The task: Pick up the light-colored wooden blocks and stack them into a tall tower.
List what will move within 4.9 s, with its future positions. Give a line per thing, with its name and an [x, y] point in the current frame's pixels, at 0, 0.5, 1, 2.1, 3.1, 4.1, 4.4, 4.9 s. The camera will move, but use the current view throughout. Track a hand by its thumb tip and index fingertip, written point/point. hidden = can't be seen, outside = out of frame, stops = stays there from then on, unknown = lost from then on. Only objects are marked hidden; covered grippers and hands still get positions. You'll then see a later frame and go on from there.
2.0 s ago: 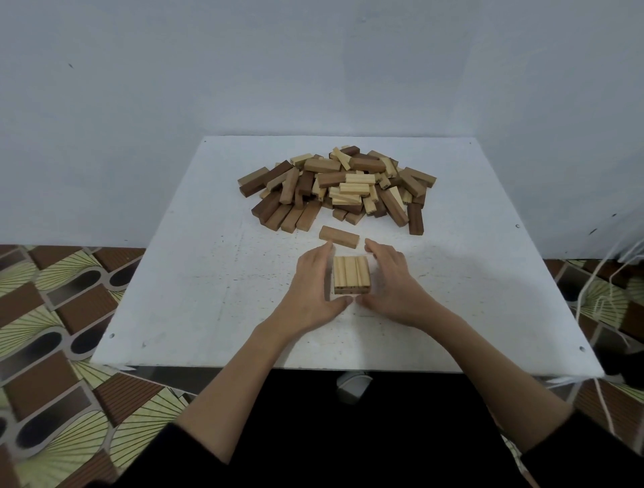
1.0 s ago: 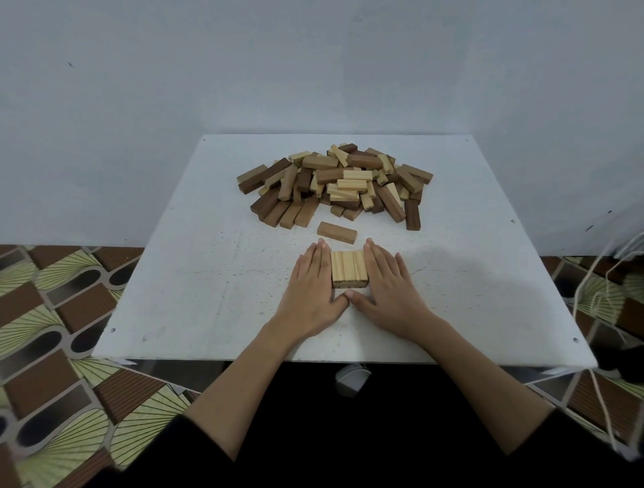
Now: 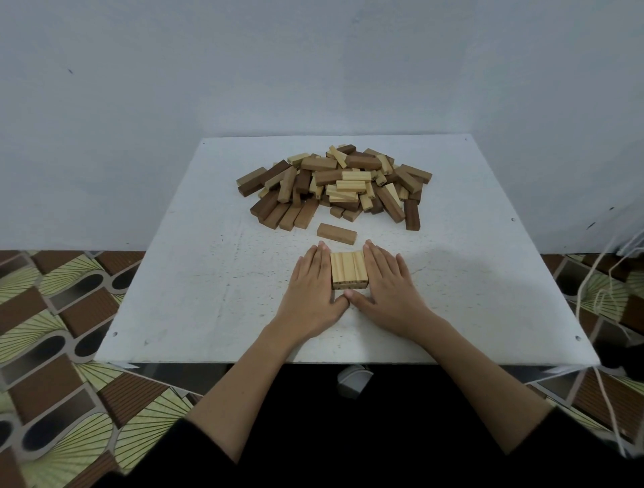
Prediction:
set of three light wooden blocks: [353, 182] [353, 182] [353, 182] [367, 176] [320, 194] [272, 251] [271, 250] [256, 247]
left hand: [350, 287]/[323, 239] [349, 290]/[321, 240] [320, 217]/[326, 199] [352, 188]/[351, 183] [309, 192]/[314, 182] [269, 250]/[255, 234] [289, 262]/[260, 227] [258, 263]/[246, 221]
right hand: [349, 287]/[365, 241] [349, 288]/[364, 242] [375, 213]/[376, 192] [390, 185]/[387, 179] [332, 192]/[329, 199] [287, 236]/[286, 238] [295, 241]/[288, 237] [279, 257]/[276, 230]

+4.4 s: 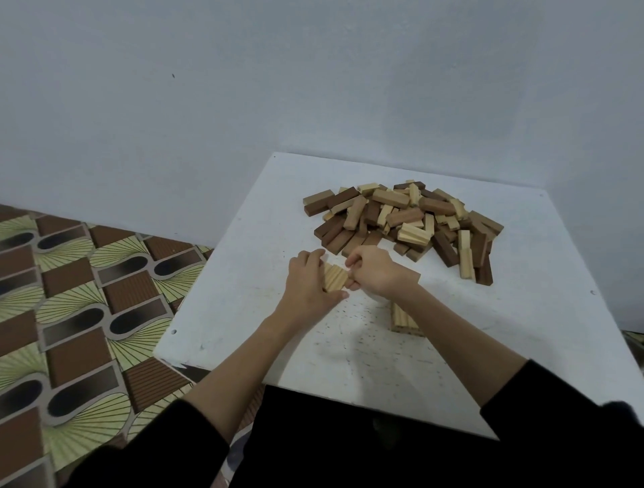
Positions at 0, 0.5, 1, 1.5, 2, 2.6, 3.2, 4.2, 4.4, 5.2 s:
set of three light wooden blocks: [335, 278] [319, 271] [320, 272] [320, 272] [320, 271] [321, 271] [320, 272] [416, 296] [415, 301] [415, 307]
left hand: [348, 292]/[324, 251] [316, 286]/[311, 242] [317, 287]/[311, 243] [318, 287]/[311, 244] [317, 288]/[309, 244] [317, 287]/[310, 244] [317, 288]/[310, 245] [417, 315]/[413, 258] [412, 320]/[413, 263] [416, 330]/[415, 271]
right hand: [356, 271]/[349, 265] [337, 285]/[339, 256] [331, 284]/[339, 255] [331, 285]/[339, 256] [330, 284]/[340, 255] [332, 285]/[341, 257] [330, 284]/[338, 255] [419, 313]/[417, 264] [421, 317]/[416, 270] [405, 327]/[400, 282]

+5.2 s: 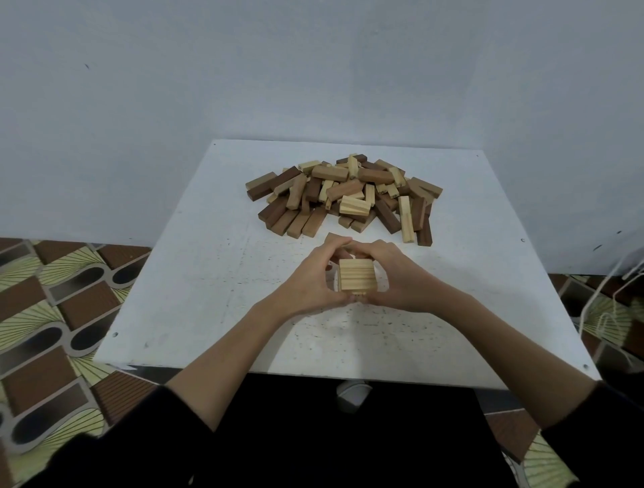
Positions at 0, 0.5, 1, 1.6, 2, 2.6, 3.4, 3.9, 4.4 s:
left hand: [358, 296]/[354, 240] [360, 297]/[350, 237] [361, 297]/[357, 254] [361, 299]/[331, 247] [359, 299]/[332, 246] [360, 300]/[333, 247] [359, 303]/[334, 244] [358, 306]/[348, 236] [358, 303]/[355, 230]
right hand: [348, 295]/[339, 252] [351, 295]/[344, 245] [349, 298]/[361, 242] [346, 297]/[371, 247] [346, 294]/[371, 246] [346, 295]/[373, 246] [361, 294]/[372, 249] [359, 298]/[367, 230] [358, 298]/[352, 231]

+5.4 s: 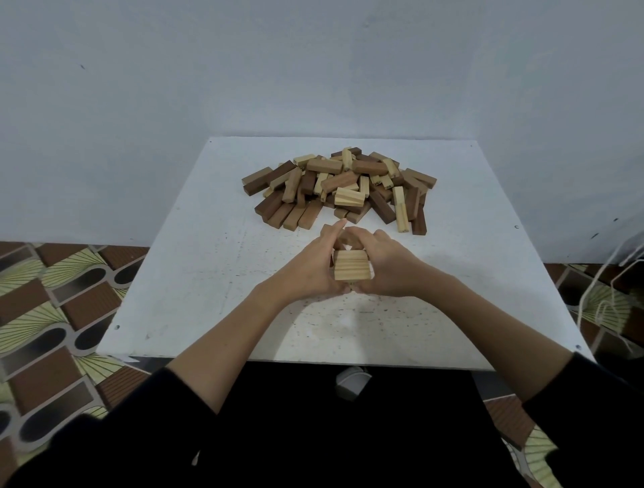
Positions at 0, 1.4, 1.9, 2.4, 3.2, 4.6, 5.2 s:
set of three light wooden blocks: [349, 198] [353, 192] [323, 194] [269, 233] [259, 253] stops
left hand: [353, 290]/[348, 217] [352, 195]/[349, 183] [327, 201]/[319, 212] [269, 233]/[265, 223] [250, 248]/[245, 236] [261, 273]/[253, 228] [262, 273]/[252, 228]
right hand: [351, 285]/[346, 229] [407, 175]/[403, 182] [385, 163]/[388, 168] [275, 228]/[276, 235] [270, 241]/[272, 239] [268, 268]/[260, 228] [261, 268]/[258, 227]

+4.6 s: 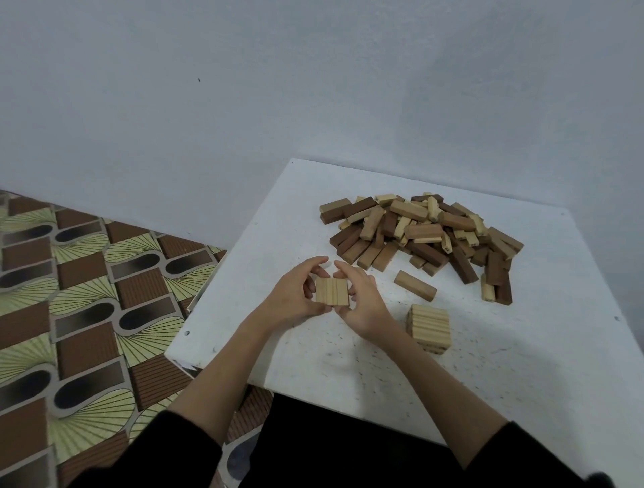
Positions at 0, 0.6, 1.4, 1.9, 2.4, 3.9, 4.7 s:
set of three light wooden blocks: [331, 291] [331, 292] [429, 306] [432, 319] stops
left hand: [330, 308]/[329, 260] [331, 309]/[329, 261] [431, 324]/[432, 263] [433, 344]/[433, 279] [429, 350]/[435, 280] [439, 348]/[434, 277] [435, 358]/[407, 284]
right hand: [336, 304]/[335, 262] [330, 302]/[333, 259] [425, 324]/[428, 265] [425, 337]/[431, 278] [433, 341]/[437, 280] [422, 348]/[437, 277] [423, 353]/[449, 295]

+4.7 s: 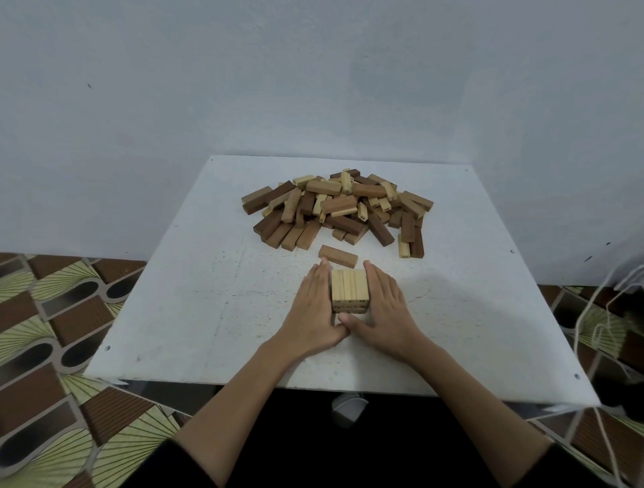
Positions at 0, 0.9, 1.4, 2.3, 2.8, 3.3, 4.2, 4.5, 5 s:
left hand: [356, 317]/[326, 255] [349, 318]/[335, 248] [357, 313]/[338, 242] [356, 310]/[337, 240] [357, 309]/[337, 237] [356, 307]/[339, 236] [335, 258]/[338, 235] [318, 240]/[321, 229] [328, 214]/[317, 209]
right hand: [340, 314]/[364, 258] [349, 317]/[365, 243] [347, 314]/[356, 243] [345, 311]/[354, 243] [343, 310]/[352, 239] [341, 310]/[349, 241] [397, 247]/[403, 242] [398, 254]/[396, 238] [372, 220]/[369, 208]

